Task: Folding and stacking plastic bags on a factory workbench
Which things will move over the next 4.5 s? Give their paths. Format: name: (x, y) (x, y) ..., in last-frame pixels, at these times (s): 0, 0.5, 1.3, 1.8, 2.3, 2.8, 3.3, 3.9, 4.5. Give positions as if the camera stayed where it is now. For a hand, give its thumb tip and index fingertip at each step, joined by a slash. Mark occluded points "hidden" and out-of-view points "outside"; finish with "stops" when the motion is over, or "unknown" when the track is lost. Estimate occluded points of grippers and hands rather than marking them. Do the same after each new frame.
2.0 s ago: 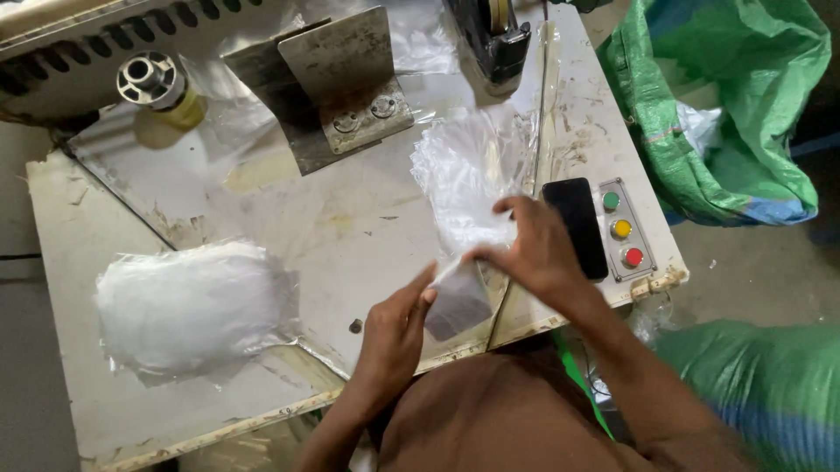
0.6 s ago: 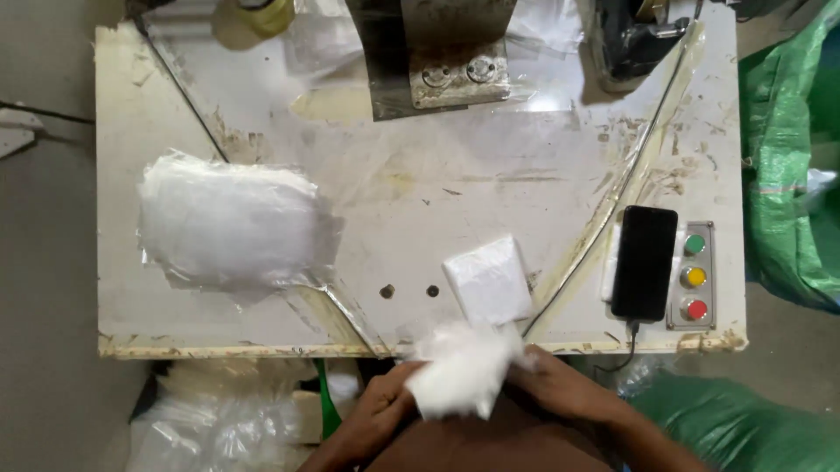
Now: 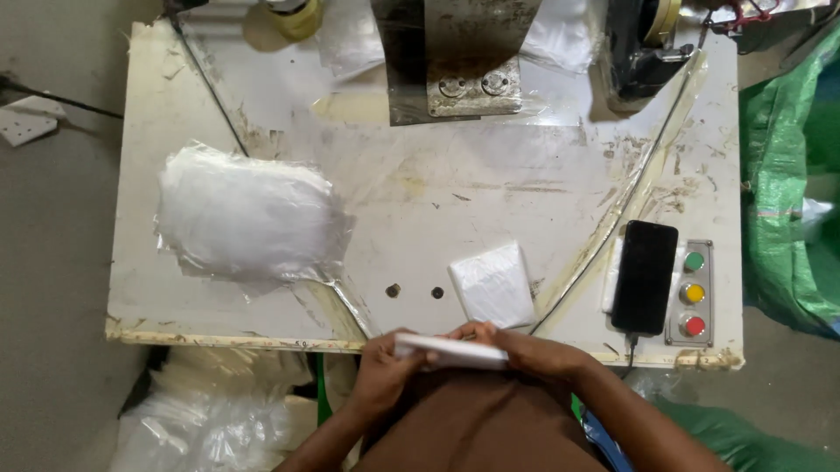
white plastic bag bundle: (450, 350) (444, 251) (450, 206) (430, 259) (417, 231) (442, 260) (435, 264) (451, 272) (472, 328)
left hand: (436, 360)/(434, 340) (426, 255)/(416, 227) (294, 244)/(303, 240) (388, 253)/(387, 225) (452, 262)/(466, 246) (447, 271)/(428, 226) (440, 274)/(426, 228) (451, 285)/(423, 236) (458, 302)/(454, 294)
right hand: (485, 330)/(449, 342) (458, 275)/(466, 256) (445, 232)/(453, 214) (453, 269)/(446, 248) (459, 251)/(455, 247) (461, 254)/(465, 269) (426, 292)/(425, 247) (463, 266)/(462, 233) (479, 296)/(472, 288)

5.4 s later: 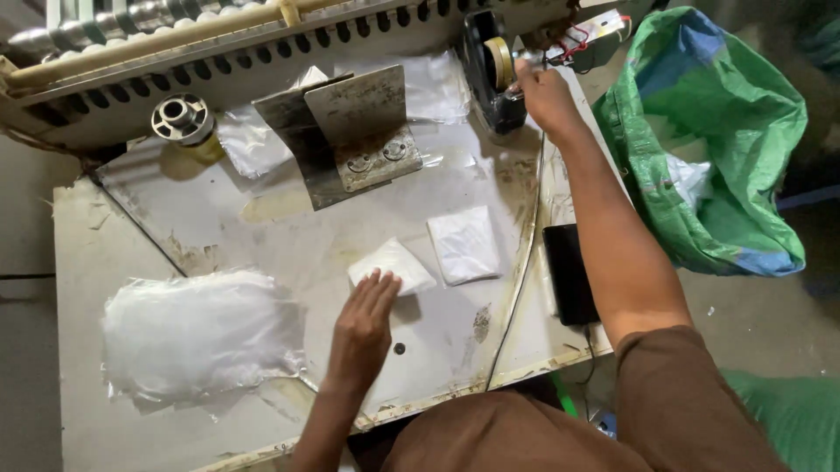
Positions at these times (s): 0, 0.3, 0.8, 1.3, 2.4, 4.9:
folded white plastic bag packet: (465, 245) (465, 245) (465, 245) (461, 268) hidden hidden
white plastic bag bundle: (391, 269) (399, 271) (425, 262) (464, 233) hidden hidden
left hand: (372, 301)/(394, 278) (398, 298)/(406, 282) (443, 294)/(443, 290) (455, 243)/(433, 207) (478, 191)/(477, 188) (476, 192)/(478, 195)
right hand: (517, 61)/(509, 93) (522, 73)/(511, 86) (452, 289)/(453, 275) (470, 249)/(496, 216) unknown

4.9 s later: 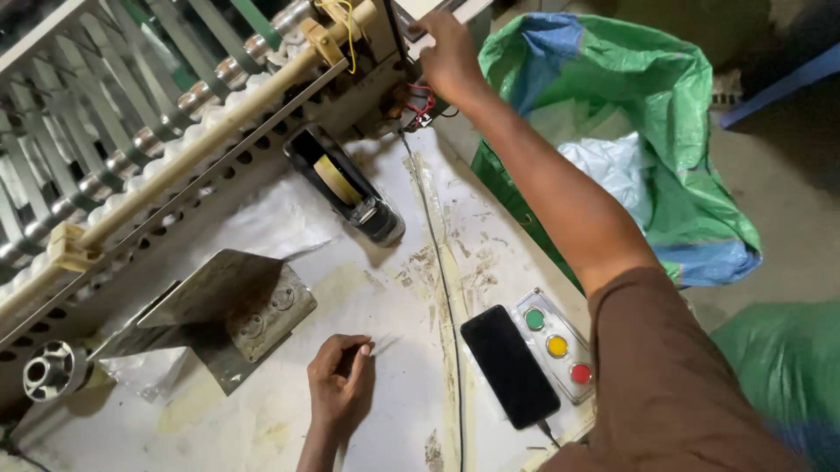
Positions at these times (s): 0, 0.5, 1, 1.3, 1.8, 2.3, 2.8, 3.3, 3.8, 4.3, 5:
long batch of clear plastic bags: (269, 226) (269, 226) (269, 226) (269, 226) (262, 242) (299, 198) (354, 222) (412, 333) (381, 352) (377, 380) (360, 447)
right hand: (432, 52)/(407, 28) (324, 328)/(319, 286) (318, 227)/(332, 219) (301, 221)/(310, 213) (246, 221)/(267, 229) (278, 201)/(292, 200) (375, 240)/(374, 234) (528, 425)/(510, 385) (347, 240)/(336, 228) (344, 284)/(298, 307) (361, 337)/(358, 346)

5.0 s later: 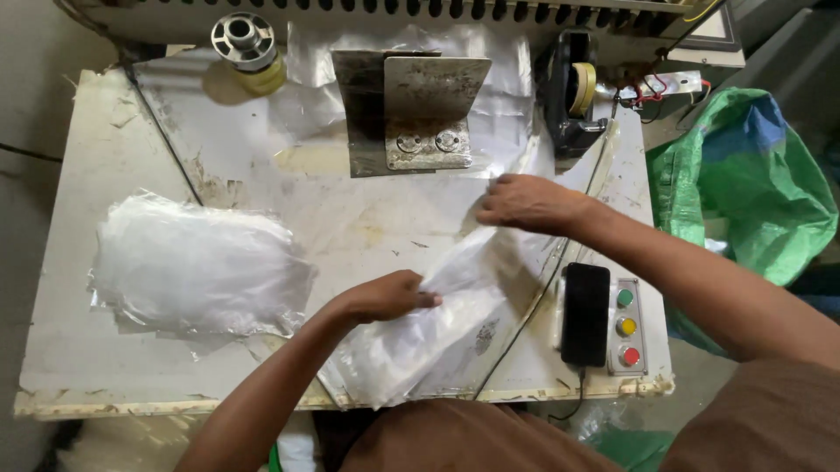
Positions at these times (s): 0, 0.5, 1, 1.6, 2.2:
long batch of clear plastic bags: (446, 288) (371, 307) (477, 228) (472, 231) (489, 243)
single clear plastic bag: hidden hidden (289, 304) (356, 340) (379, 304)
left hand: (442, 301)/(427, 313) (335, 318)/(332, 315) (255, 298)/(265, 327) (324, 337)/(346, 333) (351, 295)/(370, 301)
right hand: (497, 214)/(491, 219) (440, 259)/(428, 259) (479, 222)/(494, 200) (462, 177)/(471, 151) (430, 312)/(398, 251)

